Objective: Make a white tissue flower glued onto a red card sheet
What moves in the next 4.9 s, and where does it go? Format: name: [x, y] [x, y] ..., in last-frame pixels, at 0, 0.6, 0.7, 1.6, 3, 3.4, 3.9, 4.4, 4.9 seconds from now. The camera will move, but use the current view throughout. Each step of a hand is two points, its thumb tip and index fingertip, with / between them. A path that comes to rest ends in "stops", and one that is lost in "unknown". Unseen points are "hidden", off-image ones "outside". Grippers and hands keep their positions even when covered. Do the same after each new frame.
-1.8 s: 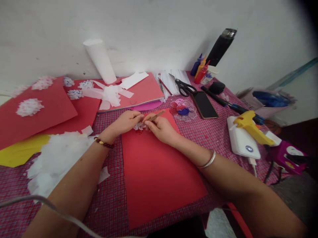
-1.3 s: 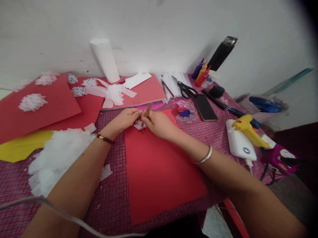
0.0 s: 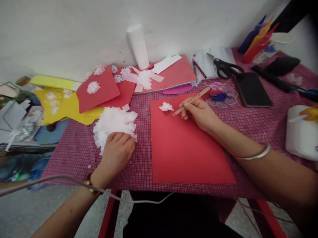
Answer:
wooden craft stick: [191, 101] [197, 103] [200, 100] [204, 99] [189, 106] [191, 110] [186, 110] [195, 98] [188, 96]
white tissue square: hidden [182, 137] [183, 139] [174, 126] [164, 116] [169, 121] [173, 127] [178, 110] [171, 106]
left hand: [133, 143]/[136, 144] [159, 119]/[159, 121] [163, 124]/[162, 126] [173, 127]/[167, 125] [164, 118]/[160, 116] [165, 126]/[169, 126] [173, 128]/[170, 132] [165, 110]/[169, 112] [168, 106]/[167, 109]
right hand: [182, 101]/[181, 106] [187, 103]/[180, 107] [189, 99]/[184, 104] [194, 98]/[189, 103] [181, 106]/[178, 108] [179, 106]/[176, 115] [179, 111]/[179, 117] [187, 96]/[186, 102] [177, 101]/[175, 104]

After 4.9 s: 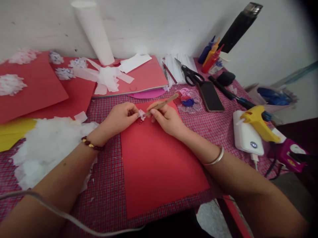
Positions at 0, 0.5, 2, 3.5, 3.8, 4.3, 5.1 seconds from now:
wooden craft stick: [161, 104] [156, 108] [168, 109] [161, 115] [162, 118] [158, 116] [159, 118]
white tissue square: hidden hidden [129, 124] [134, 129] [137, 131] [129, 130] [143, 135]
left hand: [140, 114]/[139, 117] [139, 114]/[138, 117] [134, 128]/[125, 124] [137, 129]/[132, 130] [138, 134]/[137, 137] [130, 127]/[129, 128] [139, 140]/[143, 143]
right hand: [150, 109]/[148, 113] [147, 113]/[142, 116] [157, 112]/[154, 113] [148, 120]/[147, 119] [147, 120]/[149, 127] [151, 115]/[150, 117] [152, 117]/[148, 122]

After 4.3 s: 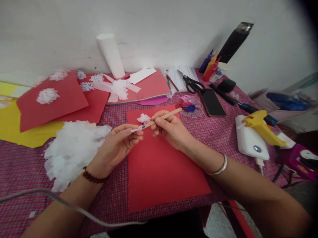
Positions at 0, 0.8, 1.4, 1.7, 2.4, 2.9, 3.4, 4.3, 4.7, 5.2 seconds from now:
wooden craft stick: [160, 118] [161, 121] [168, 110] [169, 108] [162, 111] [169, 108] [170, 110] [172, 109] [163, 123] [161, 124]
white tissue square: [136, 130] [147, 136] [153, 121] [152, 120] [147, 118] hidden hidden hidden hidden hidden
white tissue square: hidden hidden hidden hidden hidden hidden hidden [102, 128] [135, 136] [137, 137]
left hand: [137, 128]/[136, 129] [144, 140]/[147, 142] [144, 126]/[139, 130] [145, 120]/[141, 124] [146, 117]/[142, 120] [147, 116]/[144, 120] [106, 138]/[110, 138] [100, 123]/[99, 121] [138, 134]/[135, 129] [141, 137]/[138, 135]
right hand: [154, 118]/[153, 119] [155, 119]/[152, 125] [161, 108]/[160, 113] [159, 107]/[159, 113] [152, 114]/[150, 119] [160, 108]/[158, 112] [159, 110]/[158, 115] [160, 111]/[160, 115] [151, 126]/[148, 128] [150, 127]/[147, 129]

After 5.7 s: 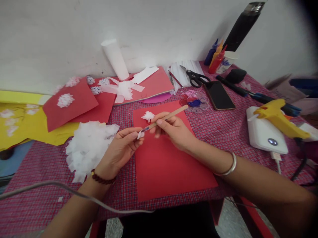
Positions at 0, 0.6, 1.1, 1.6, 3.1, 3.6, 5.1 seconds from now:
wooden craft stick: [164, 119] [162, 125] [159, 131] [162, 106] [159, 108] [157, 105] [169, 101]
white tissue square: [141, 135] [147, 140] [149, 151] [149, 117] [148, 117] hidden hidden
left hand: [140, 133]/[139, 130] [145, 144]/[150, 144] [154, 150]/[157, 136] [152, 147]/[153, 139] [148, 143]/[152, 139] [143, 136]/[142, 125] [96, 128]/[93, 128]
right hand: [156, 120]/[153, 122] [152, 124]/[151, 130] [152, 135]/[155, 137] [149, 112]/[152, 115] [150, 113]/[149, 116] [147, 112]/[145, 114] [158, 102]/[158, 106]

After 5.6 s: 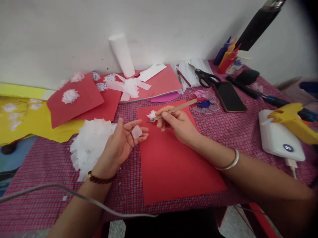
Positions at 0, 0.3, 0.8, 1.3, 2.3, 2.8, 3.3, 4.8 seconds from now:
wooden craft stick: [173, 110] [167, 118] [163, 124] [164, 120] [164, 117] [165, 120] [162, 119] [173, 104]
white tissue square: [137, 132] [139, 135] [142, 136] [142, 136] [142, 130] [148, 133] [155, 145] [157, 115]
left hand: [130, 117]/[142, 122] [144, 134]/[143, 125] [145, 140]/[145, 125] [144, 137]/[145, 125] [143, 134]/[142, 127] [146, 136]/[151, 133] [157, 143]/[159, 146] [157, 114]/[155, 118]
right hand: [161, 111]/[157, 115] [154, 121]/[151, 127] [150, 128]/[147, 133] [152, 124]/[149, 128] [154, 119]/[151, 123] [153, 120]/[151, 126] [153, 133]/[157, 132] [160, 109]/[163, 114]

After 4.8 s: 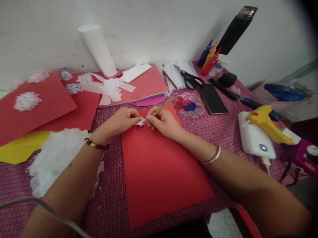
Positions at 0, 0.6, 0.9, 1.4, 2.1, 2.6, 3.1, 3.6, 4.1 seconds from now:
wooden craft stick: [159, 110] [152, 111] [158, 108] [162, 108] [167, 107] [164, 109] [162, 110] [155, 124] [153, 143]
white tissue square: hidden hidden hidden hidden hidden [116, 164] [128, 160] stops
left hand: [143, 119]/[141, 124] [141, 111]/[139, 123] [140, 109]/[139, 123] unknown
right hand: [145, 115]/[148, 120] [142, 119]/[144, 124] [145, 114]/[147, 120] [150, 108]/[154, 113] [155, 111]/[155, 113] [149, 110]/[153, 115] [147, 110]/[149, 118] [138, 129]/[135, 134] [135, 147]/[131, 149]

